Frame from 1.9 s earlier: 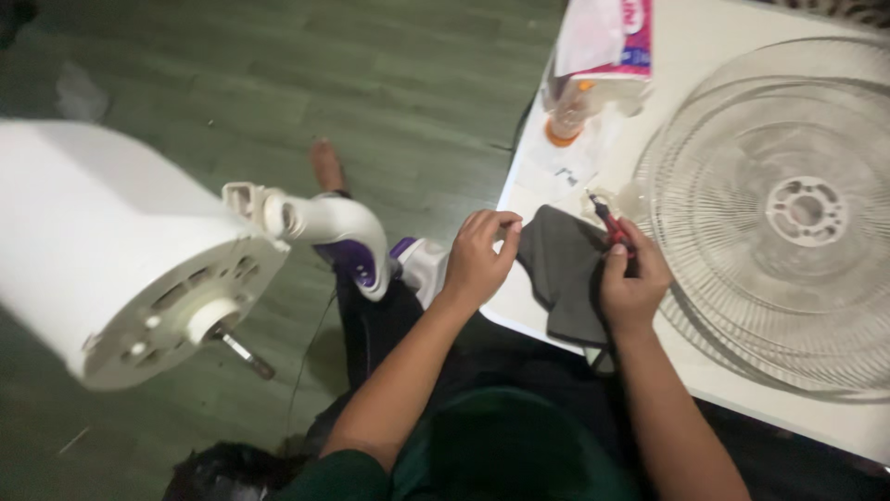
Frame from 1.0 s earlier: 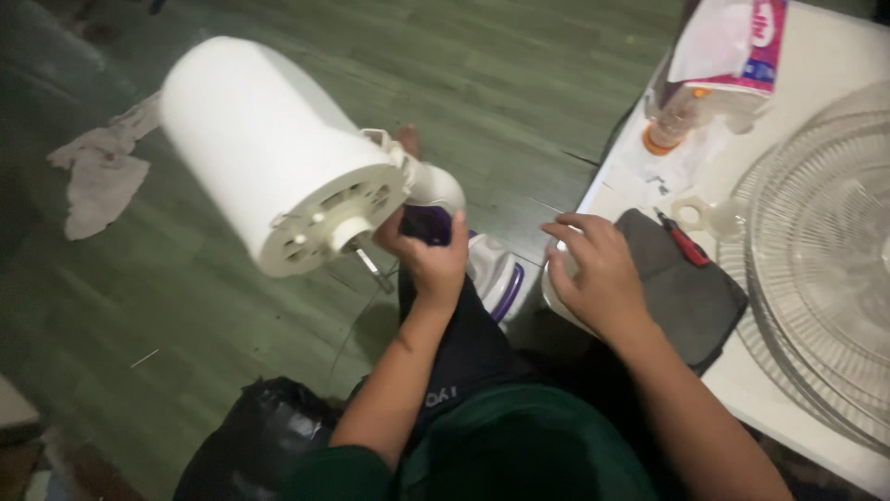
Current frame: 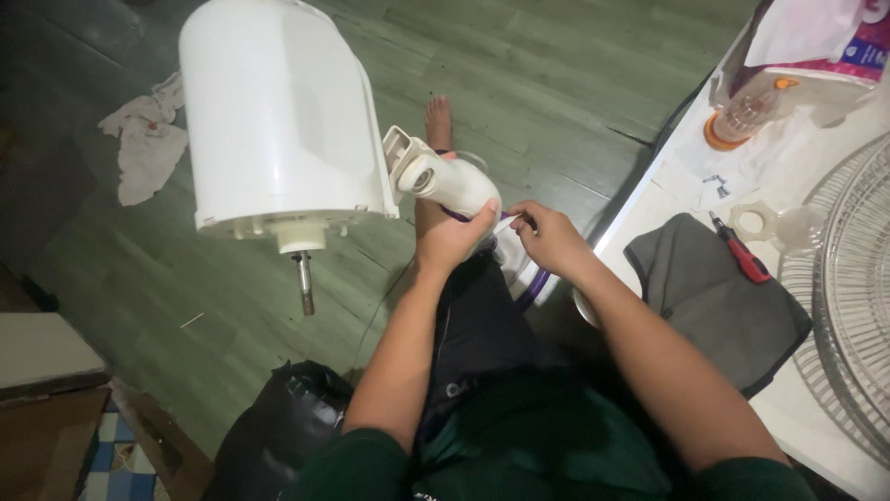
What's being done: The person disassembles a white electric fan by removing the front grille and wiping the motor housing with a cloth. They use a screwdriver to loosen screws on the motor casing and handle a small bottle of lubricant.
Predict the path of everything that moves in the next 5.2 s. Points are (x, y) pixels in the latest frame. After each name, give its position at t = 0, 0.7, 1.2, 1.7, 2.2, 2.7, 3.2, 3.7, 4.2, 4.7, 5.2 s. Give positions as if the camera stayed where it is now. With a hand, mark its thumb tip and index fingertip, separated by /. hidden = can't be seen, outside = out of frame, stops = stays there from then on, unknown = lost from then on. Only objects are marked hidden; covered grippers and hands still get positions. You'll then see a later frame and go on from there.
white fan motor head with curved neck: (313, 146) (323, 140) (316, 151) (327, 139) (322, 148) (316, 152) (336, 156) (317, 163) (310, 172) (328, 163) (170, 170)
left hand: (494, 205)/(452, 157) (497, 206)/(459, 158) (475, 177)/(452, 157) (477, 170)/(457, 153) (474, 169)/(455, 153) (476, 169)/(454, 151) (483, 173)/(456, 154) (478, 171)/(454, 154) (474, 173)/(451, 156) (477, 169)/(437, 139) (478, 132)/(447, 113)
right hand: (521, 223)/(513, 212) (479, 223)/(483, 220) (482, 226)/(483, 221) (479, 224)/(479, 218) (483, 226)/(485, 224) (481, 220)/(488, 225) (510, 164)/(514, 165) (701, 184)/(704, 178) (692, 207)/(698, 183) (638, 236)/(637, 221) (688, 289)/(695, 266)

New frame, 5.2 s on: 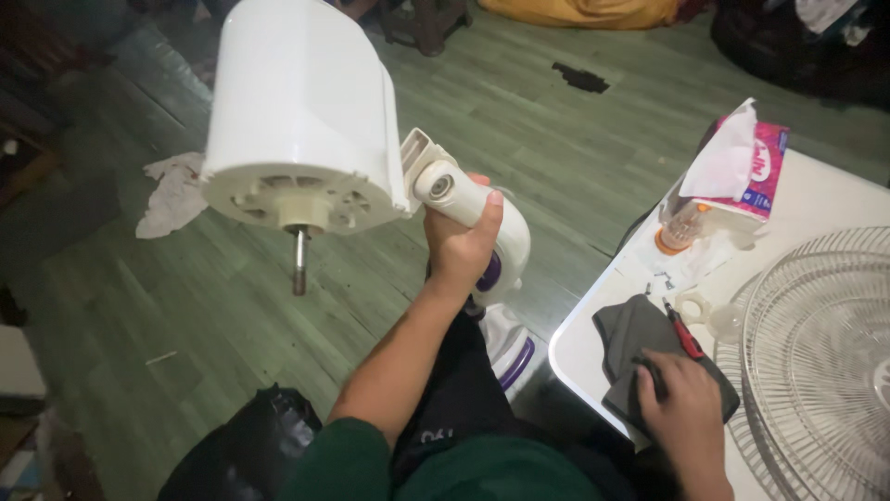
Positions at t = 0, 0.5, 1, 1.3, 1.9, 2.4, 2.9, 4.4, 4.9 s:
white fan motor head with curved neck: (341, 146) (479, 153) (584, 183) (584, 206) (600, 215) (609, 226) (602, 198) (540, 208) (534, 209)
gray and green cloth: (640, 351) (640, 351) (640, 351) (640, 351) (640, 351) (640, 351) (640, 351) (825, 478) outside
stack of round white fan grilles: (834, 376) (834, 376) outside outside outside outside stops
left hand: (496, 200)/(477, 185) (593, 264)/(578, 240) (653, 320)/(630, 284) (654, 346)/(634, 311) (660, 366)/(641, 327) (664, 367)/(644, 329) (684, 357)/(680, 346) (628, 338)/(629, 334) (625, 334)/(623, 322)
right hand: (642, 371)/(648, 352) (719, 458)/(767, 446) (777, 494)/(810, 473) outside/(813, 484) (844, 492)/(857, 487) outside (664, 497)/(691, 451) outside outside

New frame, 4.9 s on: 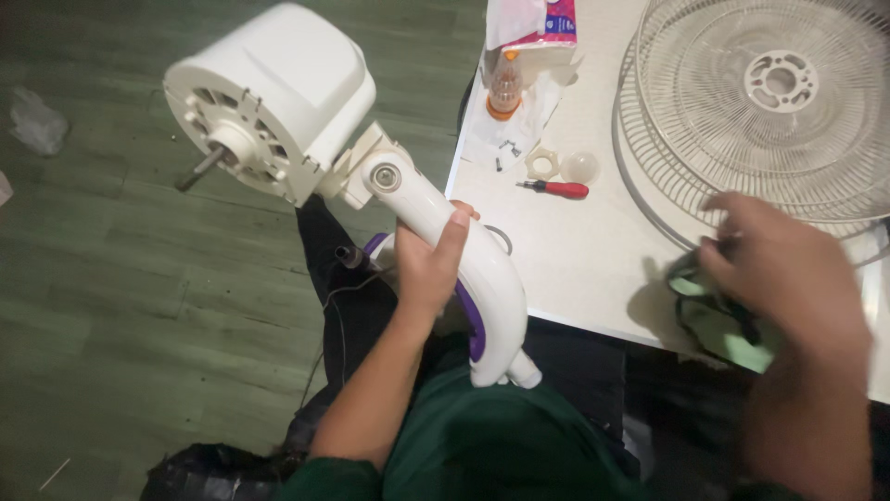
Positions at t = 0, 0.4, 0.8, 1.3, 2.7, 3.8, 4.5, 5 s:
white fan motor head with curved neck: (309, 122) (329, 131) (345, 132) (343, 130) (417, 172) (473, 219) (470, 214) (462, 212)
red-handled screwdriver: (558, 188) (552, 193) (551, 193) (576, 144) (559, 156) stops
gray and green cloth: (716, 309) (693, 291) (691, 286) (697, 264) (740, 337) (770, 341) (742, 339) (725, 340)
left hand: (461, 217)/(458, 205) (468, 215)/(469, 208) (475, 217)/(476, 208) (477, 219)/(479, 211) (535, 216)/(536, 210) (593, 258)/(583, 242) (521, 303)/(524, 275) (436, 264)/(427, 202)
right hand: (720, 255)/(722, 229) (565, 215)/(577, 192) (560, 208)/(580, 203) (585, 157)/(604, 161) (570, 323)/(585, 238) (665, 332)/(669, 255) (666, 320)/(678, 268) (672, 314)/(684, 266)

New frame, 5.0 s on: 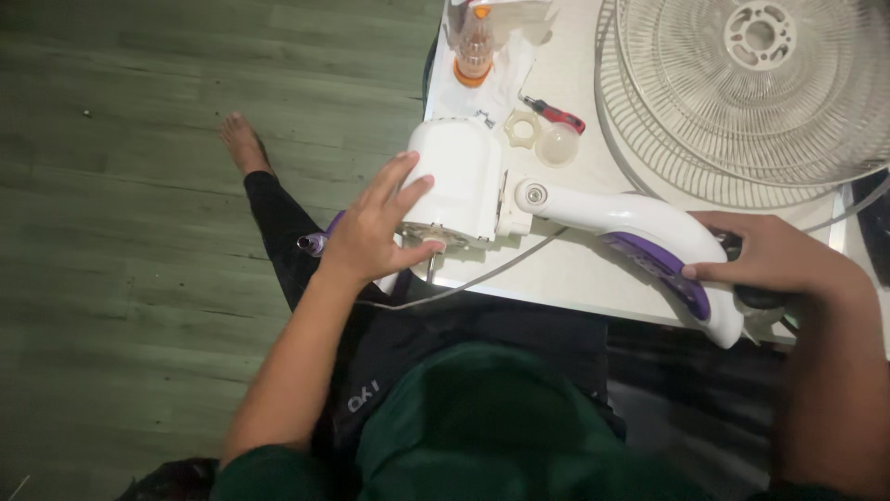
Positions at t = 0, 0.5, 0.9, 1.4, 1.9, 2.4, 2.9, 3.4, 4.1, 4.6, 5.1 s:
gray and green cloth: (762, 303) (787, 310) (810, 314) (764, 326) (709, 341) (710, 319) (707, 318) (749, 315) (663, 327) (624, 350) (570, 275)
left hand: (444, 246)/(432, 180) (420, 267)/(435, 228) (428, 265)/(445, 223) (391, 244)/(447, 213) (626, 255)/(642, 215) (632, 241)/(641, 208) (632, 241)/(636, 208) (679, 321)/(681, 253) (626, 352)/(631, 326) (594, 348)/(589, 322) (494, 198)/(471, 151)
right hand: (680, 274)/(685, 224) (784, 243)/(795, 215) (844, 283)/(839, 271) (767, 258)/(789, 241) (681, 262)/(703, 236) (684, 254)/(700, 230) (685, 253)/(705, 240) (836, 257)/(842, 268) (641, 367)/(659, 287) (636, 370)/(627, 317) (558, 221)/(569, 188)

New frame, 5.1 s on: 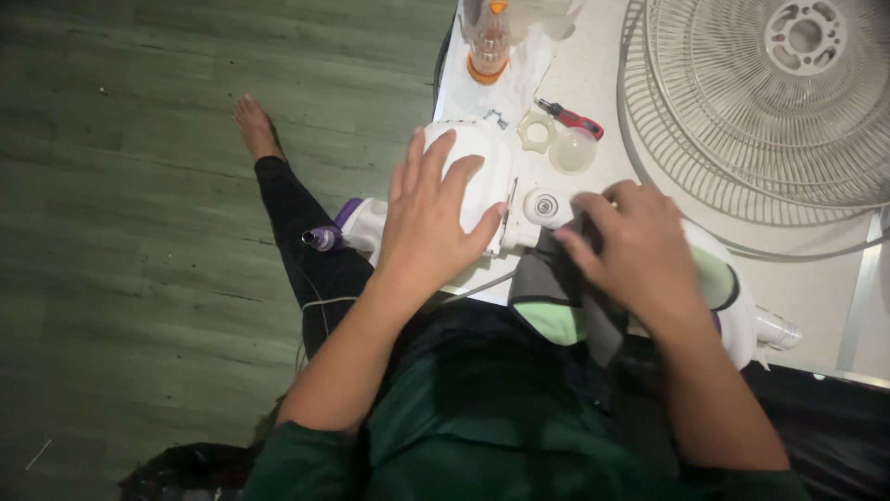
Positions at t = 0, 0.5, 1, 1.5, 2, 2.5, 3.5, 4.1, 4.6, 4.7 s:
white fan motor head with curved neck: (484, 192) (485, 189) (486, 184) (480, 178) (473, 171) (473, 170) (476, 163) (476, 154) (476, 158) (474, 160)
gray and green cloth: (577, 292) (578, 283) (577, 284) (576, 282) (566, 274) (565, 275) (573, 279) (579, 276) (582, 284) (579, 288)
left hand: (501, 209)/(479, 159) (491, 210)/(484, 158) (494, 212)/(484, 161) (455, 211)/(393, 145) (446, 205)/(399, 147) (448, 202)/(404, 147) (449, 181)/(406, 127) (448, 157)/(408, 109) (443, 163)/(410, 117) (438, 169)/(410, 120)
right hand: (568, 234)/(582, 200) (556, 226)/(566, 178) (554, 222)/(567, 176) (556, 226)/(571, 173) (557, 223)/(567, 167) (556, 221)/(566, 168) (557, 220)/(573, 174) (556, 217)/(575, 177) (558, 225)/(579, 183) (555, 228)/(574, 186)

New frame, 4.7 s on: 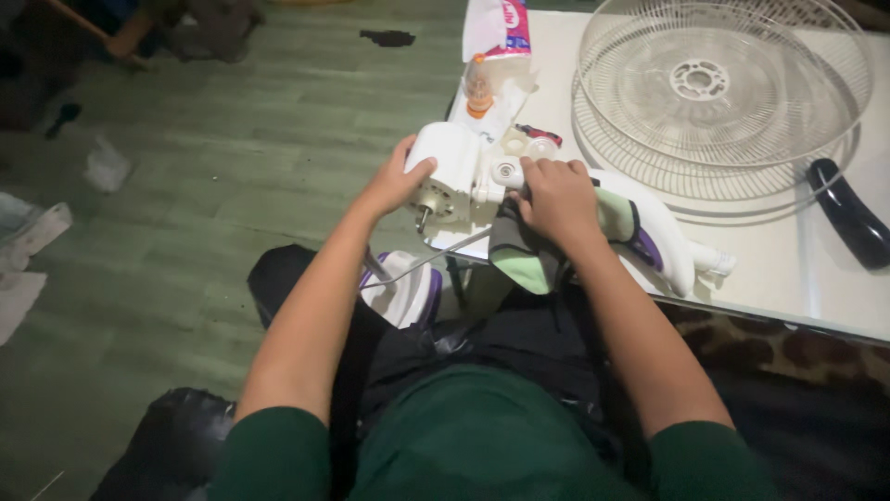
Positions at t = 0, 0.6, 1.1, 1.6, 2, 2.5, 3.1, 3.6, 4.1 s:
white fan motor head with curved neck: (462, 164) (458, 169) (459, 175) (464, 180) stops
white and purple fan base with pole: (403, 289) (403, 289) (403, 289) (394, 281) (399, 286) (394, 281) (392, 277) stops
gray and green cloth: (537, 248) (524, 247) stops
left hand: (433, 161)/(418, 136) (433, 168)/(438, 130) (411, 166)/(422, 146) (361, 250)/(359, 241) (361, 265)/(361, 255) (365, 260)/(351, 251) (368, 269)/(349, 245) (366, 260)/(352, 251) (376, 239)/(354, 237)
right hand: (515, 197)/(525, 160) (506, 198)/(517, 162) (512, 200)/(523, 167) (516, 200)/(527, 175) stops

